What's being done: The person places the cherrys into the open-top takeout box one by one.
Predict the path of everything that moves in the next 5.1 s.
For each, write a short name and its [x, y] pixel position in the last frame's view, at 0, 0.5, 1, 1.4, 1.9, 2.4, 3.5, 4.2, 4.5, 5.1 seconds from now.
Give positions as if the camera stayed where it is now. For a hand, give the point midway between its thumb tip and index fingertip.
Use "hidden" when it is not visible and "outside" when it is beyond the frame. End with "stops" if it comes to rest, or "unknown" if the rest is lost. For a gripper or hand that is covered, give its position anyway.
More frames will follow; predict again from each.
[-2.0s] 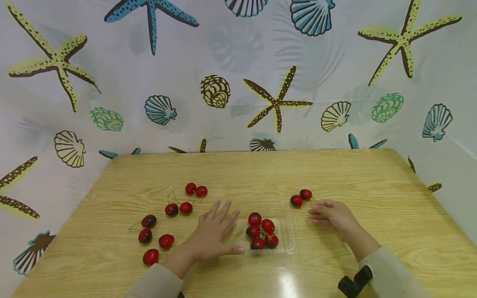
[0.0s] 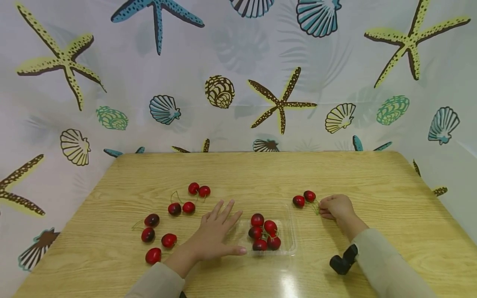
pair of red cherries: [304, 199] [304, 200] [306, 200] [305, 201] [305, 196] [300, 192] [284, 214] [280, 221] stops
right hand: [299, 198] [298, 200] [299, 199] [298, 197] [296, 195] [294, 191] [279, 204] [273, 207] [272, 207] [268, 204]

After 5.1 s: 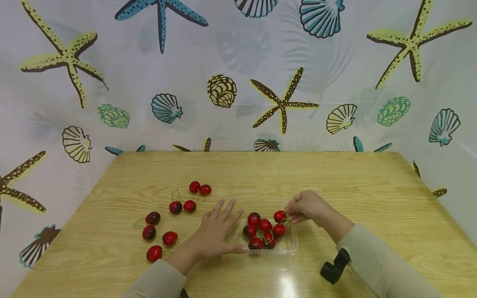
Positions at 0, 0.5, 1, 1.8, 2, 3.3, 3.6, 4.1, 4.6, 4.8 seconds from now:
right hand: [269, 204] [262, 202] [266, 201] [270, 206] [266, 207] [254, 213] [253, 213] unknown

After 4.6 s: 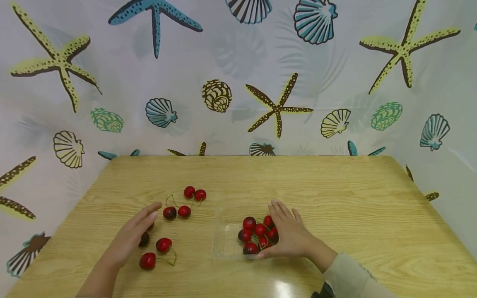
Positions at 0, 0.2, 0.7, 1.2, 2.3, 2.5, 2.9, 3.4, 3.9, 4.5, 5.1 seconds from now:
pair of dark red cherries: [145, 234] [145, 234] [145, 234] [145, 234] [145, 234] [145, 234] [145, 234] [144, 230] [143, 227] [150, 219] [163, 214]
left hand: [155, 201] [149, 200] [137, 200] [127, 199] [127, 207] [128, 210] [129, 213] [131, 214] [129, 208] [132, 200] [145, 195]

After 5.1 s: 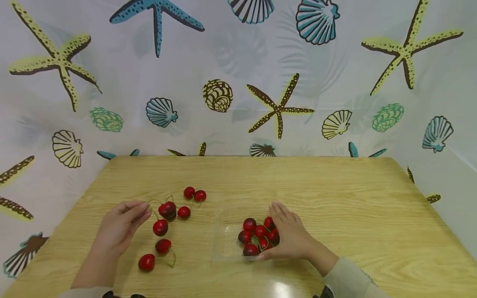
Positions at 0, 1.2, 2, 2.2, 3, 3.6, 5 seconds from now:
pair of dark red cherries: [164, 219] [207, 221] [229, 230] [231, 232] [237, 242] [241, 243] [244, 242]
left hand: [144, 198] [185, 196] [207, 203] [210, 205] [221, 211] [225, 214] [216, 206]

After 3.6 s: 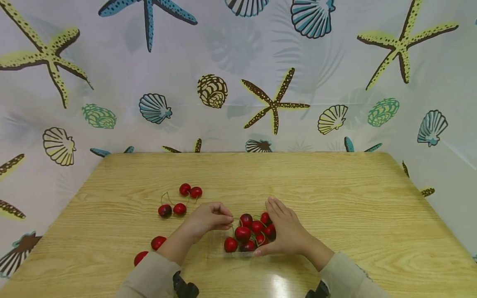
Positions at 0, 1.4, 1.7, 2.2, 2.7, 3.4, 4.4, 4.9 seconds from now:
left hand: [221, 211] [212, 203] [204, 202] [188, 203] [173, 203] [158, 208] [158, 233] [158, 246]

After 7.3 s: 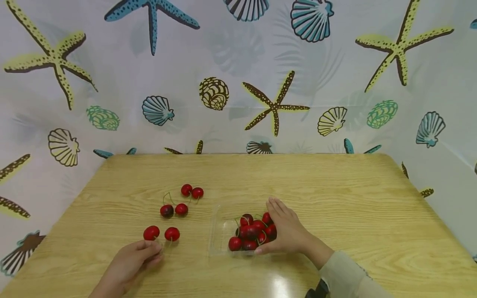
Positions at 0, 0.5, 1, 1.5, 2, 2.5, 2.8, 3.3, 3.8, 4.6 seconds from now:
pair of red cherries: [162, 233] [178, 224] [196, 218] [209, 217] [217, 223] [220, 225] [222, 225] [225, 229] [226, 232] [229, 229]
left hand: [158, 237] [172, 226] [188, 221] [198, 220] [202, 221] [205, 220] [206, 218] [209, 216] [213, 215] [216, 208]

